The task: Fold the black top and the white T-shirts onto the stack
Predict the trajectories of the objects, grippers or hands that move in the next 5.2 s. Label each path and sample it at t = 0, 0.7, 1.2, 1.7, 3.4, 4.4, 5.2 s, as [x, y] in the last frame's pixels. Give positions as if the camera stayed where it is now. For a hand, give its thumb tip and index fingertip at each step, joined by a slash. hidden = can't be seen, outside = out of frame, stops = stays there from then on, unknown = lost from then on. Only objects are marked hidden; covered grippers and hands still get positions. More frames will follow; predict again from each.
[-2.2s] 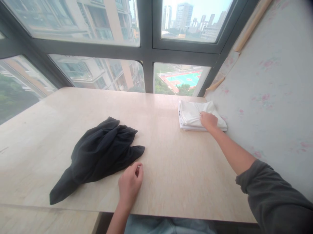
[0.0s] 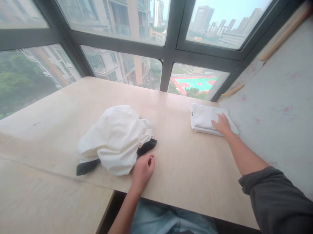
white T-shirt with dark label: [209, 118] [217, 119] [218, 118] [216, 116] [186, 90] [111, 73] [122, 132]
left hand: [152, 159]/[154, 158] [152, 158]/[153, 157] [152, 157]/[152, 157] [150, 140]/[150, 141] [155, 153]/[157, 153] [155, 154]/[157, 154] [155, 151]/[156, 151]
right hand: [211, 120]/[212, 116] [213, 123]/[210, 122] [217, 117]/[215, 118] [219, 118]/[218, 116] outside outside [215, 125]/[210, 117]

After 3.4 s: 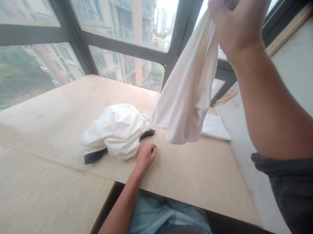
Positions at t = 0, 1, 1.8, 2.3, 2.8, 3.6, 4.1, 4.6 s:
white T-shirt with dark label: [188, 91] [122, 73] [126, 127] stops
bright white T-shirt: [215, 127] [215, 127] [215, 127] [215, 120] [210, 121] [205, 122] stops
right hand: outside/[211, 10] outside/[142, 3] [211, 127]/[207, 119] [208, 124]/[207, 125] [208, 126]/[206, 125] [212, 124]/[210, 120] [209, 124]/[207, 125] [218, 120]/[217, 119]

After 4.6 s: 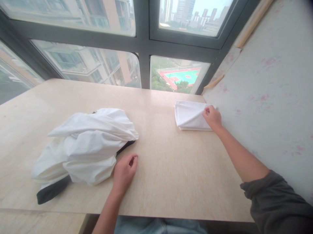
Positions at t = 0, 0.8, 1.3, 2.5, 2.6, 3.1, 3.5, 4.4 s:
bright white T-shirt: [195, 115] [207, 99] [195, 108] [32, 70] [15, 66] [89, 141] stops
white T-shirt with chest logo: hidden [170, 142] [170, 142] [170, 142] [170, 142] [170, 142] [170, 142] [216, 121]
right hand: [205, 112]/[205, 110] [232, 65]/[229, 63] [226, 23]/[220, 31] unknown

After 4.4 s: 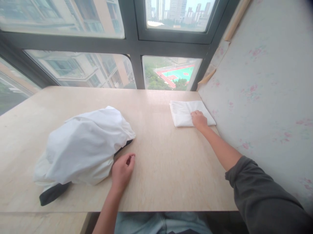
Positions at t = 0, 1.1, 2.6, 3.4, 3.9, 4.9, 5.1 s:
white T-shirt with chest logo: [191, 114] [173, 113] [177, 94] [105, 123] [81, 133] stops
left hand: [133, 156]/[134, 156] [133, 157]/[134, 157] [132, 160]/[135, 159] [132, 161]/[136, 159] [132, 162]/[136, 160] [165, 142]/[163, 150] [165, 142]/[163, 150]
right hand: [193, 116]/[191, 115] [199, 112]/[198, 111] [217, 9]/[225, 11] unknown

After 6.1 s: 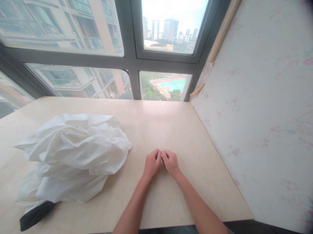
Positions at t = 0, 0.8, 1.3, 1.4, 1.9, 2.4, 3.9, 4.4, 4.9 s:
white T-shirt with chest logo: [77, 144] [77, 144] [77, 144] [77, 144] [77, 144] [77, 144] [77, 144] [80, 144] [142, 164]
left hand: [161, 152]/[160, 160] [161, 152]/[159, 160] [161, 152]/[159, 160] [161, 152]/[159, 160] [161, 152]/[159, 160] [161, 152]/[159, 160] [133, 176]/[134, 175] [136, 167]/[133, 167] [128, 168]/[127, 167]
right hand: [162, 152]/[165, 160] [163, 152]/[165, 160] [163, 152]/[165, 160] [163, 152]/[165, 160] [163, 152]/[166, 160] [163, 152]/[165, 160] [121, 169]/[113, 168] [126, 157]/[124, 157] [209, 160]/[206, 157]

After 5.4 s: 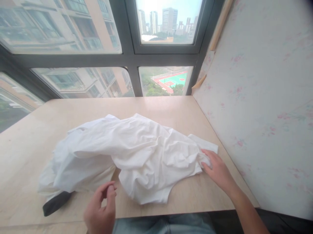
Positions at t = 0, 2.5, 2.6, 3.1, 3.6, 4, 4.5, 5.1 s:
black top: [57, 203] hidden hidden hidden [54, 199] [38, 187] [49, 182] hidden
cream-white T-shirt: [47, 182] [47, 182] [47, 182] [47, 182] [102, 173] [89, 162] [86, 159] [86, 159]
bright white T-shirt: [78, 166] [78, 166] [78, 166] [78, 166] [81, 147] [60, 145] [65, 147] [65, 147]
white T-shirt with chest logo: [149, 156] [171, 148] [169, 150] [168, 146] [165, 153] [165, 153] [165, 152] [161, 147]
right hand: [203, 162]/[199, 152] [192, 81]/[190, 82] [186, 94]/[184, 95] [174, 107]/[174, 103] [166, 131]/[166, 124] [164, 128]/[164, 122] [184, 111]/[185, 109] [189, 109]/[189, 107]

